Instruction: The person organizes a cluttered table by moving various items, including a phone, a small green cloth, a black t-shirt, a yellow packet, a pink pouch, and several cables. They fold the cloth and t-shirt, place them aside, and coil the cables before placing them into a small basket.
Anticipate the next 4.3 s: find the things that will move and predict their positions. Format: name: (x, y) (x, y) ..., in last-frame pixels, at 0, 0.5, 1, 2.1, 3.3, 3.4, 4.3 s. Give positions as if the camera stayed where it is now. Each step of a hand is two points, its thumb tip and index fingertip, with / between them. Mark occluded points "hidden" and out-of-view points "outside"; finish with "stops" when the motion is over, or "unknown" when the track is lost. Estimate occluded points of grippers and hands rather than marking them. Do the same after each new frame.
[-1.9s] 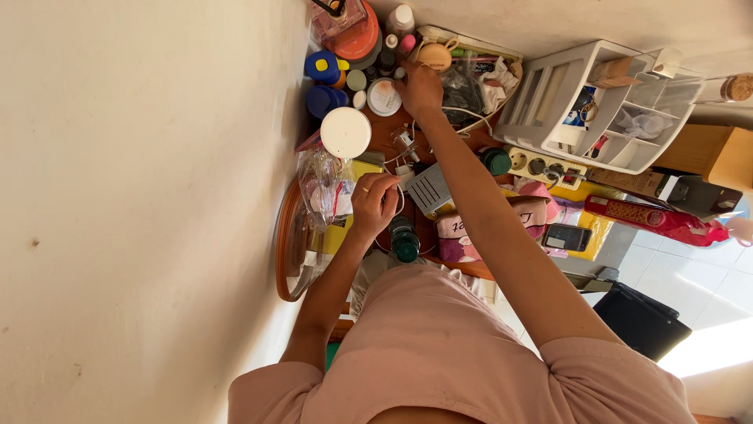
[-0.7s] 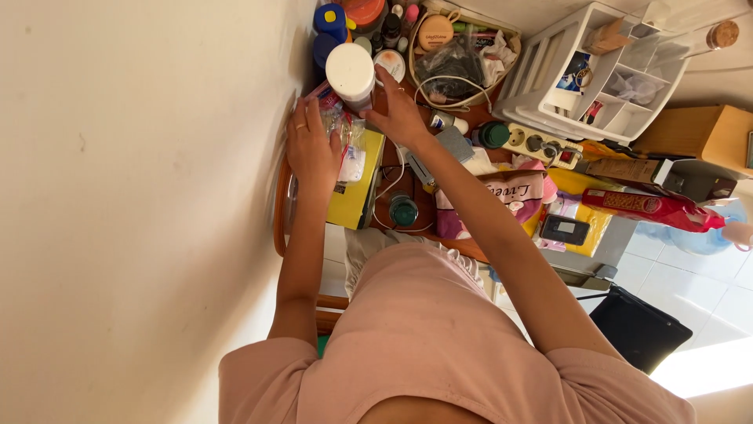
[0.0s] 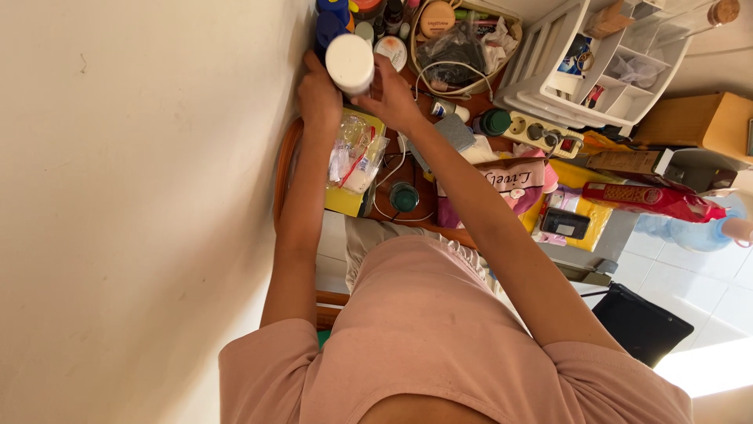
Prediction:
clear plastic bag with red strip: (354, 155) (361, 166) (402, 158) (442, 180) (431, 183) (430, 181) (383, 142)
left hand: (328, 81)/(312, 58) (333, 153)/(324, 120) (401, 205)/(364, 118) (419, 189)/(422, 153) (413, 177)/(424, 151) (432, 208)/(411, 137) (354, 161)/(357, 154)
right hand: (352, 101)/(370, 54) (369, 115)/(391, 74) (432, 146)/(437, 134) (474, 172)/(465, 151) (436, 194)/(452, 165) (432, 204)/(451, 166) (404, 153)/(404, 139)

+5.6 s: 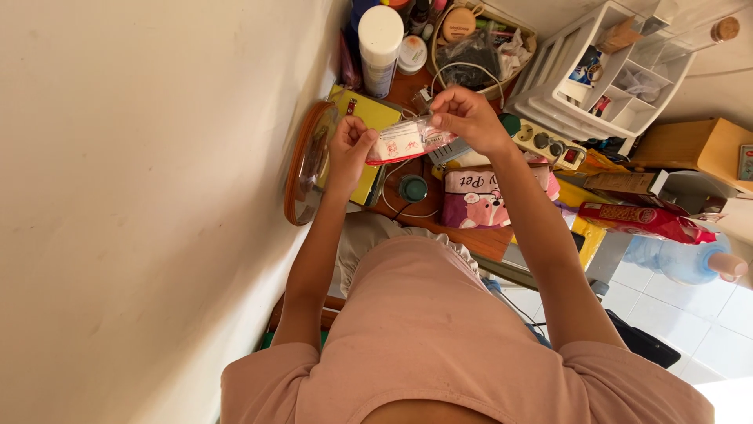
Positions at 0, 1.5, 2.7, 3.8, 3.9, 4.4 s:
clear plastic bag with red strip: (407, 139) outside outside outside stops
left hand: (376, 131)/(366, 131) outside outside outside outside outside
right hand: (431, 121)/(434, 107) outside outside outside outside outside

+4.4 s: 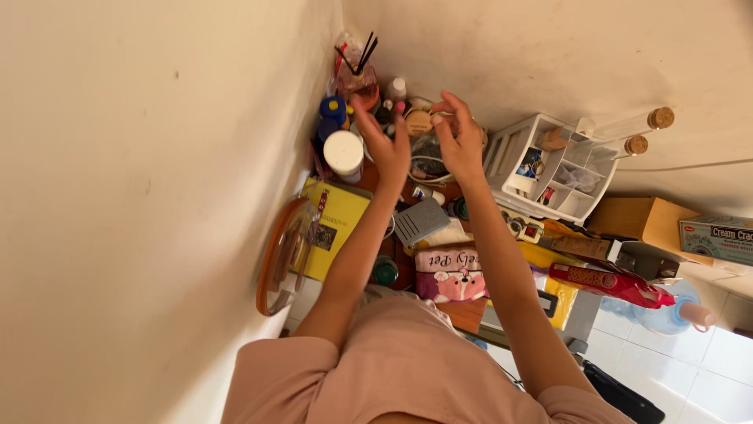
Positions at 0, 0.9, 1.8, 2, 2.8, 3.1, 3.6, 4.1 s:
clear container with orange lid: (285, 256) (297, 231) stops
small grey notebook: (420, 221) (420, 221) (423, 215) (423, 213) (350, 222) (348, 222) (347, 221) (337, 225)
small clear bottle: hidden (394, 184) (394, 184) (394, 184) (394, 184) (394, 184) (396, 185) (376, 173)
left hand: (397, 116)/(352, 99) (284, 263)/(287, 249) (373, 248)/(378, 240) (367, 245)/(372, 235) (350, 240)/(352, 224) (358, 232)/(355, 216) (370, 229)/(368, 212) (368, 222)/(369, 207)
right hand: (440, 116)/(443, 92) (372, 240)/(369, 226) (408, 244)/(415, 214) (408, 236)/(418, 215) (356, 265)/(349, 256) (367, 229)/(357, 226) (401, 206)/(397, 200) (386, 179)/(373, 164)

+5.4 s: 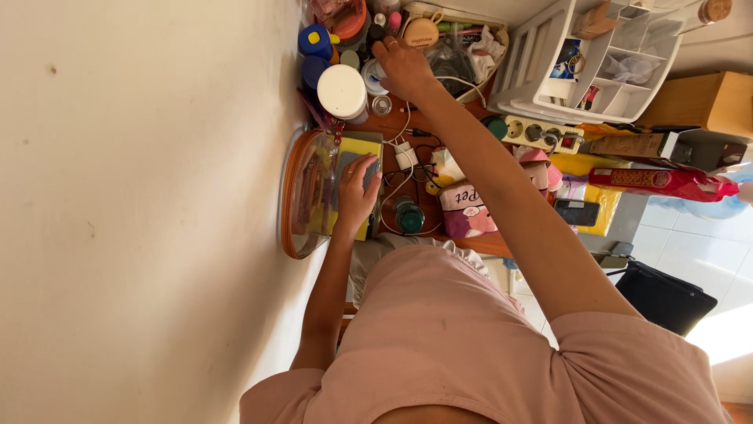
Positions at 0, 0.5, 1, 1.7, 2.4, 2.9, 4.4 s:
pink Lively Pet pouch: (488, 204) (488, 204) (488, 204) (481, 217) (485, 200) (446, 139) (454, 36)
white charging cable: (459, 82) (459, 82) (459, 82) (459, 82) (459, 82) (459, 82) (431, 91)
left hand: (378, 173)/(375, 156) (381, 164)/(381, 148) (416, 166)/(404, 137) (444, 161)/(452, 169) (441, 189)/(432, 152) (450, 147)/(441, 140) (419, 99)/(426, 96)
right hand: (385, 84)/(379, 51) (421, 122)/(432, 102) (436, 116)/(437, 118) (464, 232)/(472, 191) (495, 208)/(520, 206) (483, 137)/(445, 132) (448, 105)/(450, 57)

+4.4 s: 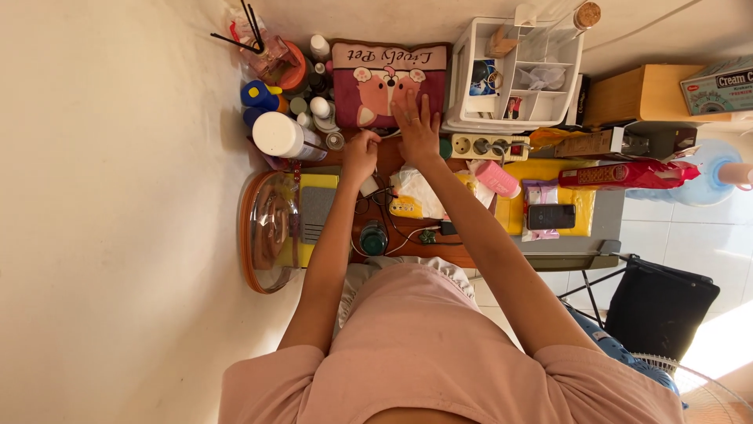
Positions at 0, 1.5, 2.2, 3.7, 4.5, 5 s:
pink Lively Pet pouch: (389, 85) (407, 190) stops
white charging cable: (379, 135) (441, 256) (429, 282) (545, 247) (482, 297) (476, 278)
left hand: (374, 144)/(380, 139) (425, 257)/(423, 253) (418, 318)/(434, 306) (477, 283)/(503, 265) (465, 259)/(461, 264) (479, 295)/(467, 285)
right hand: (403, 143)/(392, 102) (468, 252)/(454, 291) (429, 260)/(429, 284) (607, 258)/(567, 253) (529, 294)/(466, 318) (504, 256)/(452, 253)

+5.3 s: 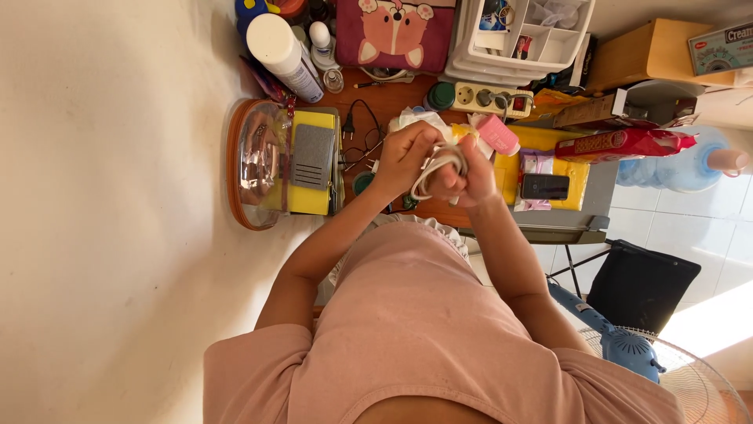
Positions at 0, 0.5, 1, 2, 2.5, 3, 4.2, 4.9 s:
white charging cable: (439, 168) (424, 142) (421, 143) (397, 123) (407, 132) (408, 129) (394, 114) (394, 116)
left hand: (434, 128)/(447, 144) (405, 144)/(410, 123) (398, 143)/(405, 116) (379, 100)/(389, 97) (390, 108)/(408, 100) (383, 116)/(400, 103) (364, 95)/(379, 80) (376, 110)/(379, 86)
right hand: (475, 135)/(446, 184) (454, 113)/(418, 141) (447, 123)/(437, 110) (421, 159)/(413, 146) (431, 150)/(424, 157) (416, 140)/(420, 126) (393, 162)/(396, 141) (402, 153)/(400, 145)

